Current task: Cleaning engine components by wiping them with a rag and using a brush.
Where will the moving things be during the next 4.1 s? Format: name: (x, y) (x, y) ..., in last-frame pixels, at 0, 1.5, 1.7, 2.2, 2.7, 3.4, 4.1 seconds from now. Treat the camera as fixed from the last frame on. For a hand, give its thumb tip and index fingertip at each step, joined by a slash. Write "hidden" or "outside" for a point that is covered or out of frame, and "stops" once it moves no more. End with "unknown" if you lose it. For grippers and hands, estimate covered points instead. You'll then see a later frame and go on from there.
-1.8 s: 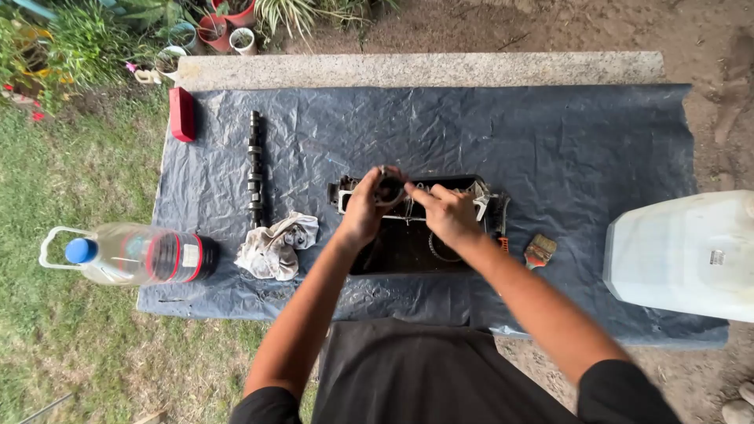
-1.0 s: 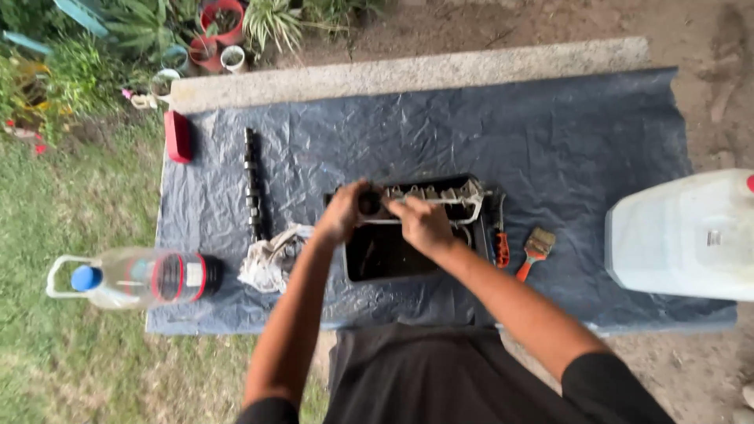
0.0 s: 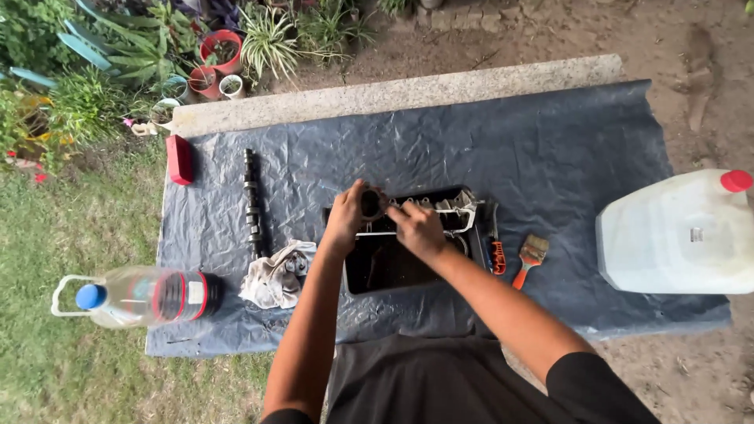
small round metal flanged cover: (371, 204) (375, 198) (368, 205) (386, 207) (388, 202) (385, 202) (377, 207)
small dark scrubbing brush: (386, 207) (390, 193) (404, 195) (397, 212) (401, 201) (402, 216) (390, 206)
left hand: (364, 178)/(381, 188) (357, 177)/(379, 172) (349, 195)/(372, 176) (367, 196)/(394, 181) (375, 185)/(390, 173) (371, 190)/(379, 177) (367, 181)/(378, 182)
right hand: (403, 217)/(389, 214) (411, 207)/(394, 200) (416, 210)/(409, 199) (410, 227)/(400, 218) (420, 211)/(406, 208) (404, 233)/(396, 223) (404, 222)/(391, 219)

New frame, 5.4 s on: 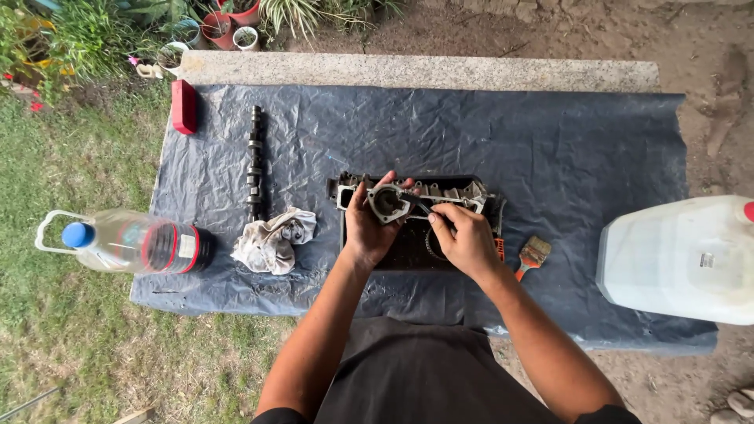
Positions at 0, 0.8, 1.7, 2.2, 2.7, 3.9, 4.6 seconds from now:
small round metal flanged cover: (389, 203) (392, 218) (393, 208) (393, 211) (385, 222) (376, 244) (369, 200)
small dark scrubbing brush: (421, 206) (406, 213) (406, 200) (406, 201) (399, 212) hidden (442, 195)
left hand: (359, 179)/(393, 173) (400, 180)/(414, 206) (403, 172)/(410, 192) (409, 174)/(412, 204) (397, 203)/(399, 210) (381, 232)/(382, 230) (343, 171)/(383, 181)
right hand: (432, 216)/(433, 210) (412, 215)/(421, 218) (414, 200)/(417, 205) (416, 203)/(415, 208) (406, 211)/(409, 219) (393, 228)/(399, 234) (443, 209)/(438, 218)

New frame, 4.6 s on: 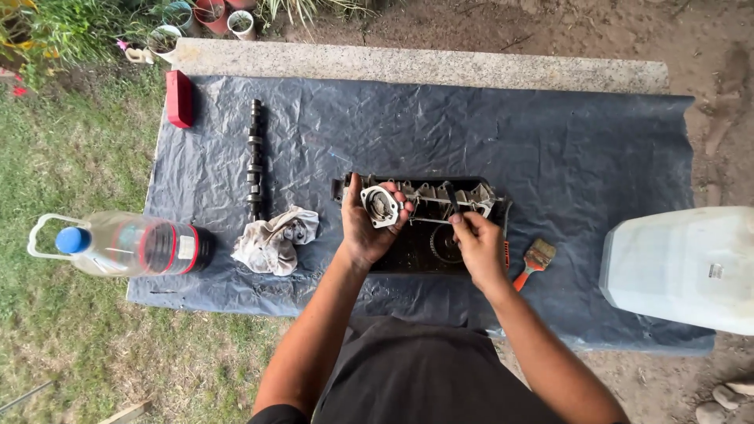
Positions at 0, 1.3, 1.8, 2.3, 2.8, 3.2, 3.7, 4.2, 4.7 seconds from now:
small round metal flanged cover: (379, 206) (413, 227) (410, 216) (412, 221) (413, 219) (415, 230) (426, 237) (426, 247) (426, 247)
small dark scrubbing brush: (454, 201) (430, 217) (430, 216) (428, 218) (424, 220) (430, 226) (439, 239) (434, 244) (430, 244)
left hand: (352, 175)/(394, 187) (409, 196)/(432, 206) (404, 197)/(423, 189) (407, 193)/(429, 197) (400, 205)/(416, 194) (416, 206)/(431, 215) (424, 213)/(441, 218) (413, 230)/(429, 220) (417, 227)/(429, 218)
right hand: (454, 216)/(449, 224) (434, 219)/(437, 221) (434, 222)/(446, 225) (427, 221)/(437, 224) (425, 222)/(430, 225) (431, 223)/(437, 228) (437, 244)/(443, 242) (437, 251)/(438, 260) (431, 248)/(432, 260)

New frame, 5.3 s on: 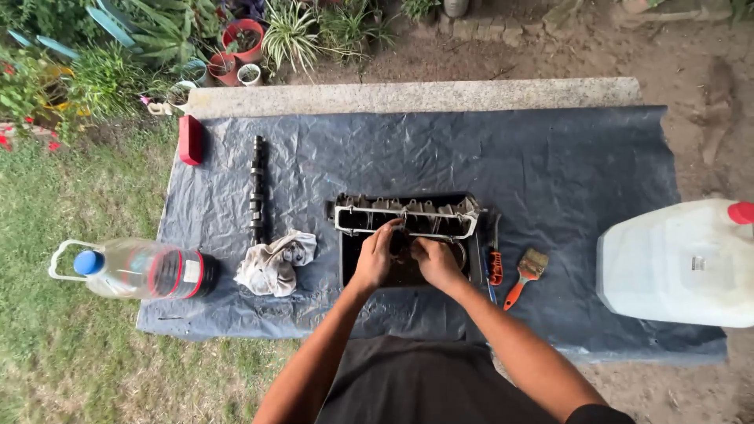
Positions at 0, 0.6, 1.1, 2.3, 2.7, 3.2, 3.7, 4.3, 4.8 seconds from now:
small round metal flanged cover: (399, 244) (391, 248) (394, 245) (384, 231) (396, 227) (395, 224) (388, 230) (393, 243) (389, 237)
small dark scrubbing brush: (411, 240) (406, 240) (409, 237) (429, 212) (430, 224) (406, 239) (405, 227) (405, 234) (404, 237)
left hand: (388, 226)/(404, 221) (384, 227)/(401, 234) (391, 223)/(404, 235) (355, 212)/(396, 204) (376, 213)/(396, 200) (376, 211)/(397, 202) (376, 208)/(399, 209) (401, 218)/(405, 232) (391, 209)/(394, 213)
right hand: (411, 249)/(413, 256) (410, 243)/(415, 246) (413, 242)/(415, 244) (438, 224)/(428, 245) (437, 232)/(431, 243) (403, 241)/(396, 256) (409, 236)/(420, 244) (410, 239)/(419, 242) (400, 244)/(416, 249)

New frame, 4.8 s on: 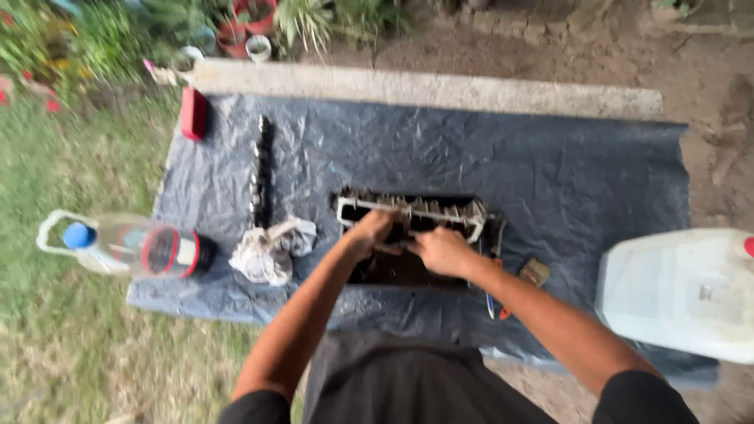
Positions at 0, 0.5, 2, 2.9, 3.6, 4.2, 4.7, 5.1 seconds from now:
small round metal flanged cover: (394, 237) (376, 205) (373, 183) (379, 233) (384, 231) (391, 248) (385, 267) (376, 258)
small dark scrubbing brush: (409, 239) (387, 222) (391, 198) (397, 230) (397, 233) (406, 240) (417, 261) (412, 251)
left hand: (399, 208)/(401, 212) (361, 187)/(385, 184) (359, 160)/(386, 165) (387, 205)/(391, 216) (398, 198)/(401, 213) (380, 211)/(399, 221) (378, 247)/(383, 251) (369, 239)/(372, 242)
right hand: (405, 246)/(420, 252) (388, 223)/(390, 244) (395, 209)/(401, 216) (406, 238)/(414, 242) (399, 234)/(412, 239) (411, 242)/(409, 261) (426, 271)/(426, 268) (420, 260)/(421, 258)

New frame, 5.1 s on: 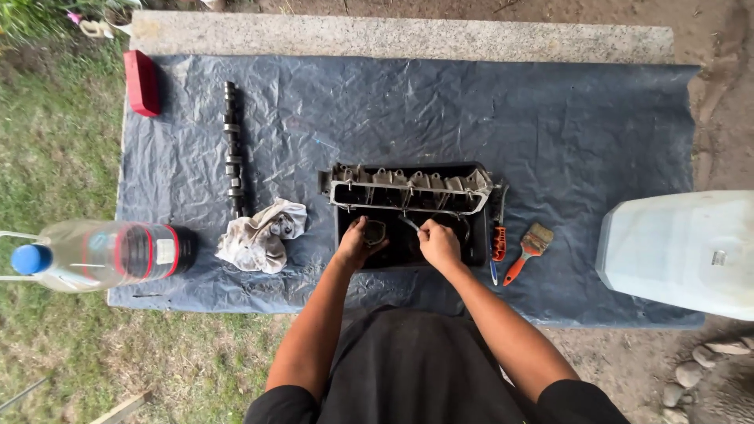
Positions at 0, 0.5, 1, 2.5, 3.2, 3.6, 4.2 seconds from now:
small round metal flanged cover: (373, 233) (379, 235) hidden (375, 231) (389, 236) (388, 243) (372, 232)
small dark scrubbing brush: (411, 224) (426, 241) (427, 246) hidden (403, 241) (403, 245) (431, 237)
left hand: (364, 214)/(367, 216) (372, 214)/(382, 218) (384, 239)/(379, 217) (384, 228)/(379, 219) (380, 218)/(395, 221) (382, 220)/(392, 221) (380, 255)/(384, 230)
right hand: (421, 233)/(421, 231) (422, 242)/(425, 237) (422, 248)/(423, 243) (416, 260)/(421, 263) (406, 244)/(410, 244) (409, 246)/(417, 251) (441, 244)/(443, 243)

